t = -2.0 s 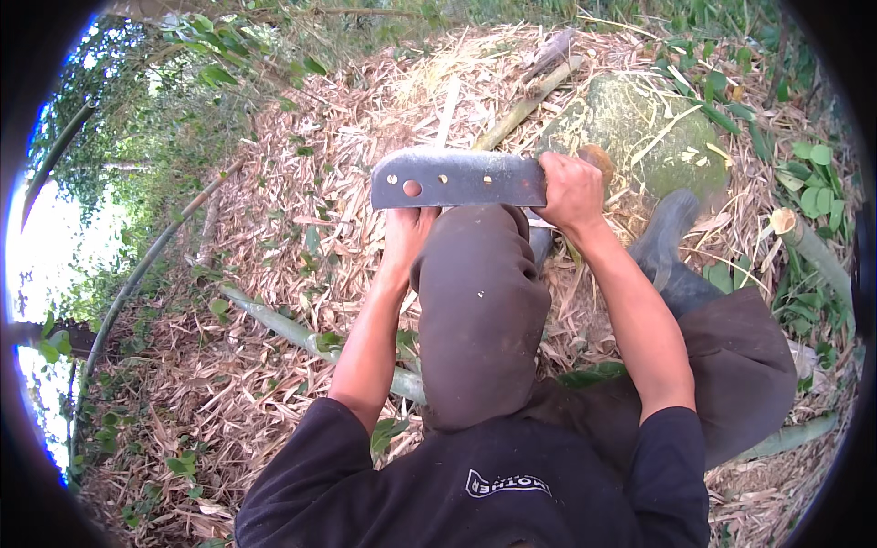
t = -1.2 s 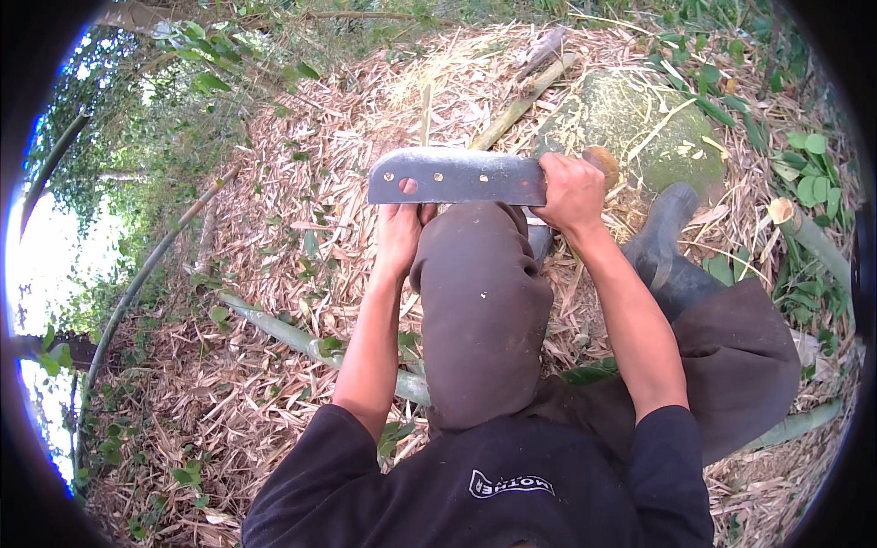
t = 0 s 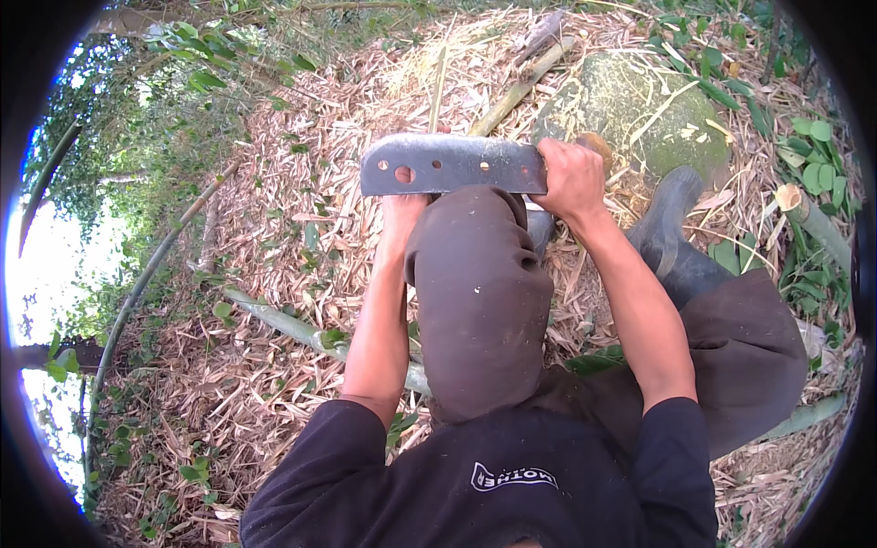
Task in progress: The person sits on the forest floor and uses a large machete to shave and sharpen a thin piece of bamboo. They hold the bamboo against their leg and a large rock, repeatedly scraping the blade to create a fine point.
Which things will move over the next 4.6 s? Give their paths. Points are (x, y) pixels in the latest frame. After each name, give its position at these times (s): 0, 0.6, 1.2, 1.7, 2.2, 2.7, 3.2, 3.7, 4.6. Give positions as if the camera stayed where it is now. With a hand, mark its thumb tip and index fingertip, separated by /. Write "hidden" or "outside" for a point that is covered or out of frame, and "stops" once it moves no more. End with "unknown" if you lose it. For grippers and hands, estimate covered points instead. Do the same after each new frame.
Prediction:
machete with holes in the blade: (481, 166) (481, 162) (489, 147) (475, 155) (472, 162) (467, 161) (477, 163) (476, 166) (470, 171)
thin pale bamboo strip: (433, 121) (403, 210) (403, 195) (369, 168) (392, 148) (391, 98) (437, 119) (443, 120) (417, 238)
left hand: (436, 155)/(442, 141) (404, 228)/(405, 217) (405, 202)/(417, 191) (380, 171)/(387, 156) (390, 163)/(382, 142) (401, 180)/(398, 151) (414, 153)/(437, 150) (435, 155)/(447, 147) (407, 258)/(429, 257)
right hand: (520, 175)/(547, 160) (521, 180)/(544, 176) (504, 179)/(527, 181) (493, 191)/(520, 191) (485, 190)/(516, 188) (490, 183)/(516, 181) (511, 166)/(542, 159) (504, 171)/(541, 159) (514, 150)/(541, 147)

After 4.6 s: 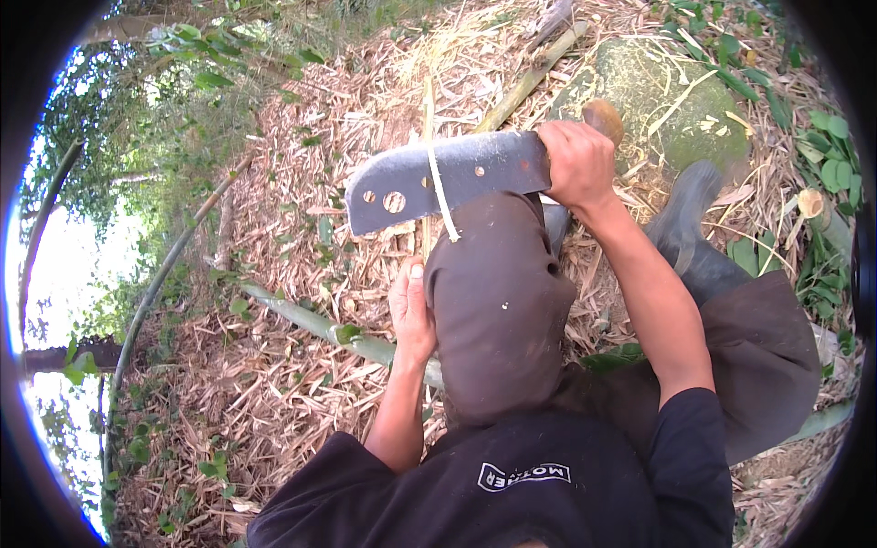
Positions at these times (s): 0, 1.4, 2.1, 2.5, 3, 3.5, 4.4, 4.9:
thin pale bamboo strip: (426, 240) (432, 117) (434, 317) (420, 117) (437, 117) (434, 335) (440, 119) (441, 232)
left hand: (416, 261)/(438, 258) (418, 163)/(435, 171) (428, 327)/(433, 304) (410, 196)/(426, 195) (421, 200)/(426, 184) (431, 346)/(435, 324) (434, 167)/(440, 152) (436, 260)/(438, 233)
right hand: (525, 146)/(554, 143) (506, 164)/(548, 148) (520, 160)/(554, 153) (509, 164)/(543, 153) (515, 162)/(548, 151) (517, 172)/(556, 156) (523, 170)/(553, 158) (533, 152)/(566, 148)

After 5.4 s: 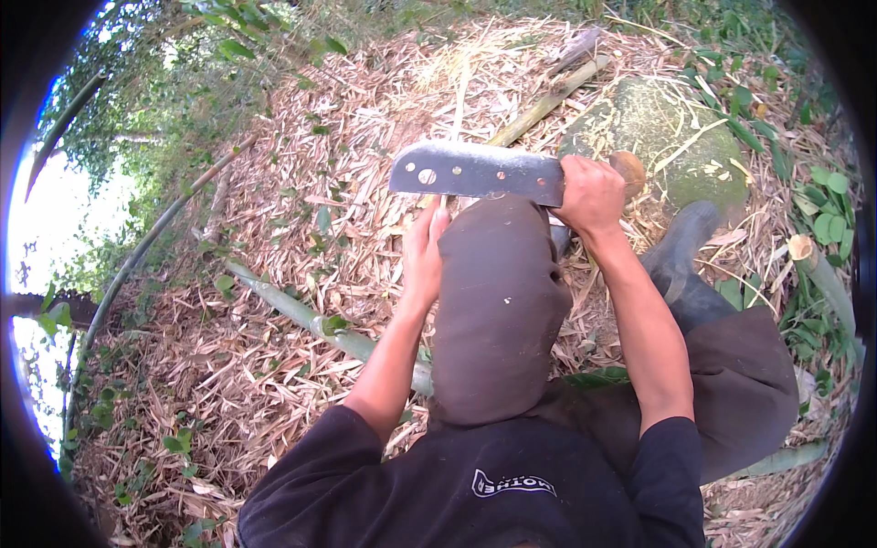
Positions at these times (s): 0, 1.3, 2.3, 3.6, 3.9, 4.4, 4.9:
machete with holes in the blade: (507, 175) (508, 170) (500, 169) (498, 172) stops
thin pale bamboo strip: (444, 204) (422, 307) (423, 324) (442, 216) (434, 251) (445, 118) (477, 123)
left hand: (438, 215)/(441, 199) (410, 325)/(427, 312) (413, 334)/(431, 323) (429, 244)/(434, 234) (425, 291)/(436, 284) (433, 211)/(439, 213) (448, 166)/(456, 178)
right hand: (538, 176)/(565, 174) (536, 187)/(566, 185) (523, 186)/(563, 185) (527, 179)/(558, 174) (528, 174)/(559, 166) (517, 179)/(555, 174) (524, 175)/(559, 169)

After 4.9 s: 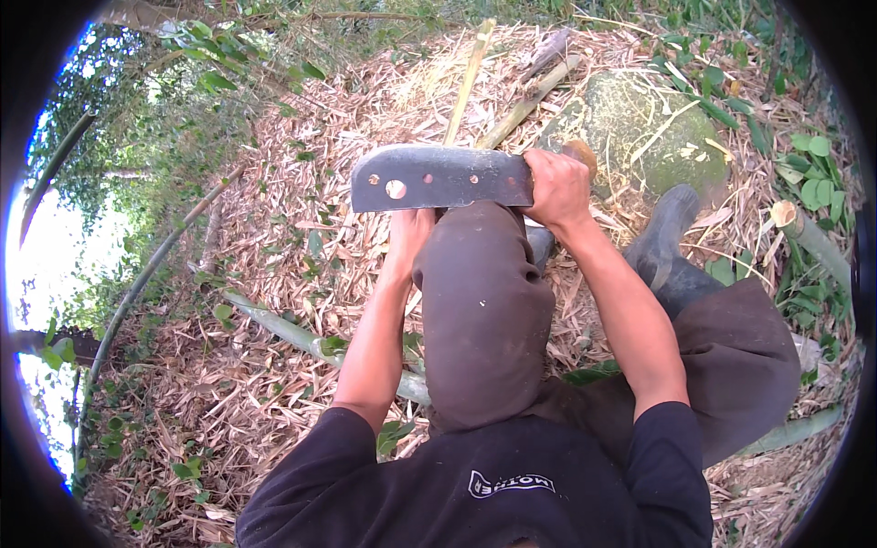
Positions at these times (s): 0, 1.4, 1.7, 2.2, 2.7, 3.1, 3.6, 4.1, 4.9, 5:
machete with holes in the blade: (470, 178) (465, 177) (479, 175) (465, 174) (471, 176) (471, 174) (490, 187) (597, 170) (599, 202) (603, 205)
thin pale bamboo strip: (451, 134) (454, 138) (461, 134) (450, 134) (417, 304) (457, 133) (385, 283) (351, 66) (539, 150) (529, 172)
left hand: (427, 178)/(437, 189) (435, 203)/(443, 203) (418, 218)/(426, 233) (435, 194)/(436, 193) (412, 304)/(418, 311) (435, 195)/(437, 190) (377, 312)/(389, 323) (395, 107)/(406, 99) (527, 107)/(526, 75) (519, 124)/(522, 100)
right hand: (501, 179)/(535, 170) (501, 183)/(533, 176) (507, 178)/(542, 173) (497, 183)/(532, 176) (503, 183)/(537, 180) (502, 182)/(537, 177) (507, 206)/(527, 211) (573, 199)/(578, 217) (584, 228)/(591, 244) (588, 230)/(596, 248)

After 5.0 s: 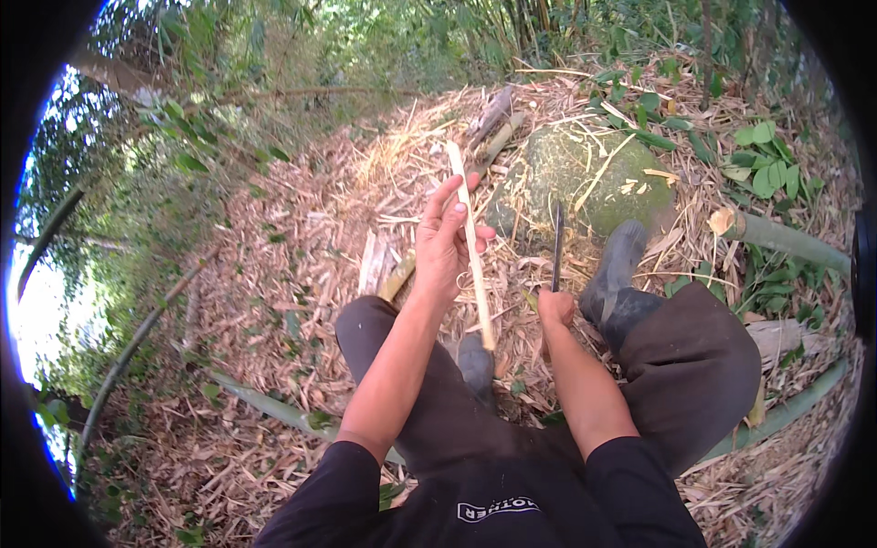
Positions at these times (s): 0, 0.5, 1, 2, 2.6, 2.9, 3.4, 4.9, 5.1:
machete with holes in the blade: (558, 258) (576, 117) (599, 251) (583, 258) (578, 246) (569, 264) (563, 253) (560, 247) (554, 257)
thin pale bamboo strip: (473, 247) (499, 251) (562, 203) (547, 217) (553, 197) (531, 228) (555, 203) (561, 200) (542, 206)
left hand: (458, 206)/(460, 182) (495, 223)/(511, 208) (555, 233)/(569, 225) (535, 263)/(539, 278) (539, 248)/(544, 235) (522, 273)/(525, 260) (551, 219)/(557, 227) (531, 277)/(535, 274) (520, 283)/(526, 270)
right hand: (546, 284)/(557, 299) (606, 143)/(627, 145) (644, 248)/(668, 244) (620, 242)/(647, 239) (615, 251)/(643, 251) (607, 245)/(635, 239) (603, 244)/(635, 238) (606, 250)/(637, 246) (599, 250)/(629, 244)

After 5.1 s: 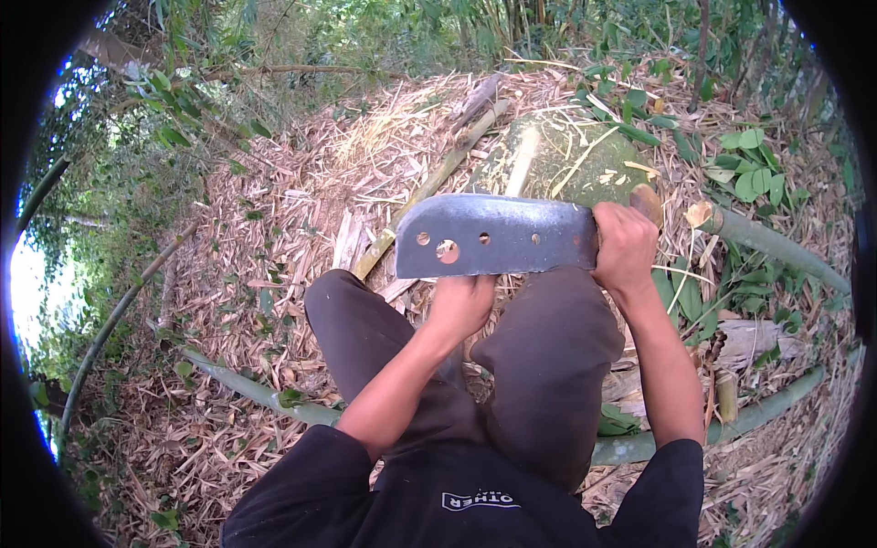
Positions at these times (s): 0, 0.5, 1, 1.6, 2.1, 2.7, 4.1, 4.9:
machete with holes in the blade: (525, 236) (529, 229) (546, 208) (599, 208) (551, 179) (536, 176) (556, 175) (561, 161)
thin pale bamboo strip: (515, 184) (491, 311) (472, 276) (458, 237) (480, 204) (478, 186) (449, 171) (337, 444)
left hand: (489, 259)/(496, 247) (472, 329)/(476, 323) (468, 298)/(471, 293) (471, 211)/(477, 201) (504, 183)/(513, 183) (491, 166)/(509, 175) (483, 141)/(499, 151) (362, 452)/(367, 456)
right hand: (571, 231)/(602, 227) (572, 234)/(602, 231) (582, 238)/(610, 236) (606, 251)/(601, 272) (561, 201)/(572, 217) (551, 196)/(560, 212) (560, 190)/(554, 206) (568, 173)/(570, 187)

